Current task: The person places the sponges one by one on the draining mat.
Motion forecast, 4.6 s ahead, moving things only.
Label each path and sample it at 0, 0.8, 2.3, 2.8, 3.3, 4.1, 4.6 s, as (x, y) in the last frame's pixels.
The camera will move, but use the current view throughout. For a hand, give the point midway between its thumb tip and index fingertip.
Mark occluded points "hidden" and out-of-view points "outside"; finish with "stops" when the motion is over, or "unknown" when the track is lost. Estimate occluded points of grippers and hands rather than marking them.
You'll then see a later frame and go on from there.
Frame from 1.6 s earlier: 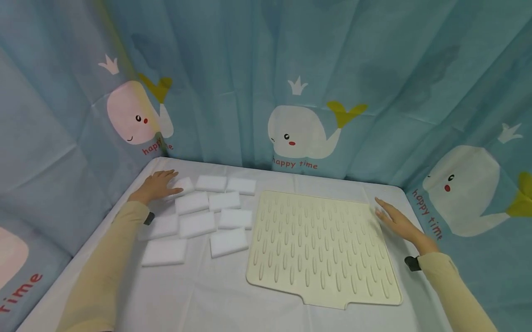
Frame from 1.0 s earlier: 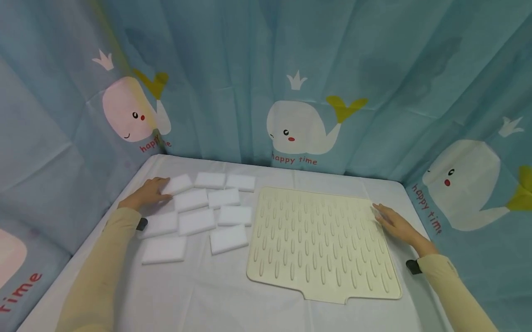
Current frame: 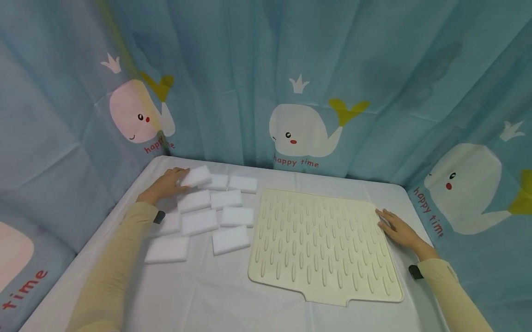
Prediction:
white rectangular sponge: (194, 177) (224, 177) (272, 193) (277, 196) stops
left hand: (181, 179) (212, 178) (261, 193) (267, 196) (268, 196) (250, 193) (236, 196)

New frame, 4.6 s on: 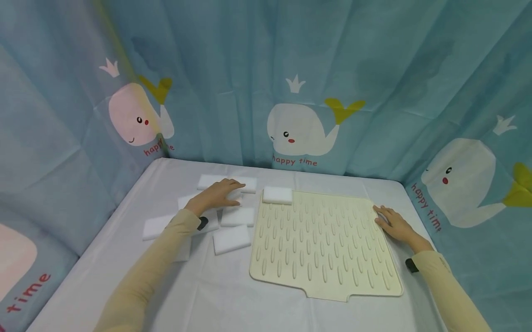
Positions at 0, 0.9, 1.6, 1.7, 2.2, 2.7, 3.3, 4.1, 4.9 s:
white rectangular sponge: (160, 227) (160, 227) (160, 227) (160, 227) (164, 224) (163, 223) (162, 217) (184, 208) (213, 204)
left hand: (236, 196) (197, 207) (171, 221) (168, 223) (158, 226) (155, 225) (153, 219) (178, 210) (208, 206)

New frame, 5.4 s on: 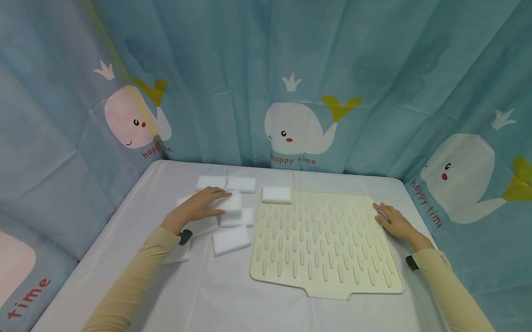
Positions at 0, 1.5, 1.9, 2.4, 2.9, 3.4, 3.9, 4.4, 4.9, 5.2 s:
white rectangular sponge: (225, 205) (273, 212) stops
left hand: (221, 205) (269, 213) (273, 213) (273, 213) (273, 214) (269, 211) (254, 210) (237, 211) (223, 214) (212, 217)

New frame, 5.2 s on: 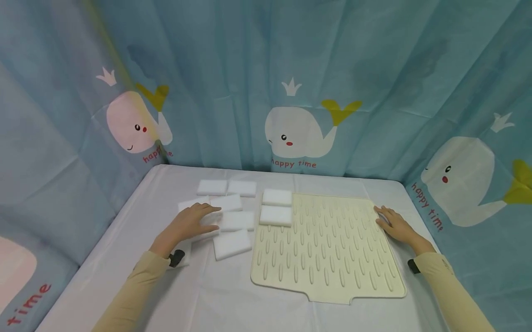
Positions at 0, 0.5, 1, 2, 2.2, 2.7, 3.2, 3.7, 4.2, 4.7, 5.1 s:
white rectangular sponge: (178, 255) (178, 255) (178, 255) (171, 256) (170, 257) (168, 256) (177, 250) (196, 242) (211, 238) (228, 235) (240, 234)
left hand: (213, 220) (196, 230) (179, 240) (168, 259) (167, 259) (165, 257) (173, 251) (191, 243) (207, 240) (224, 237) (237, 237)

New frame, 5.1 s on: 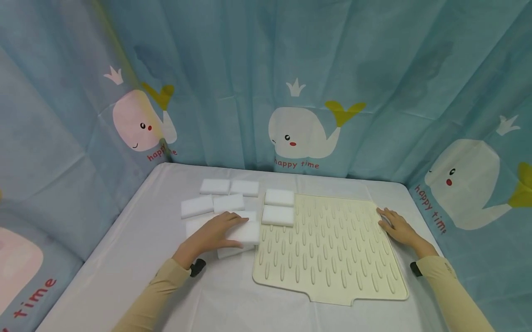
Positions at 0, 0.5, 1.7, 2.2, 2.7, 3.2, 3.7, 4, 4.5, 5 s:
white rectangular sponge: (243, 232) (256, 236) (277, 237) stops
left hand: (239, 235) (252, 238) (275, 238) (275, 238) (274, 237) (263, 234) (244, 223) (231, 219) (207, 211) (190, 207)

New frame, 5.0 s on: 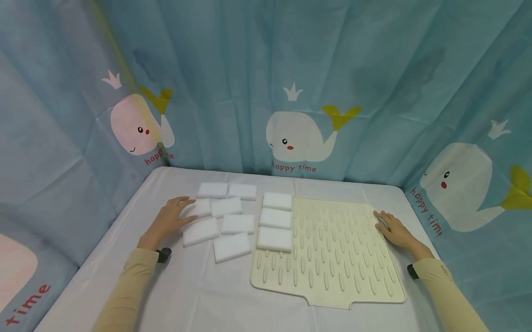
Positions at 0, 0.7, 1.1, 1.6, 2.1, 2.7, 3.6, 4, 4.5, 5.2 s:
white rectangular sponge: (196, 208) (195, 209) (194, 209) (192, 208) (197, 207) (207, 209) (231, 221) (244, 230) (259, 245) (270, 260)
left hand: (188, 210) (181, 212) (181, 212) (178, 210) (184, 210) (196, 211) (220, 224) (233, 234) (248, 247) (260, 263)

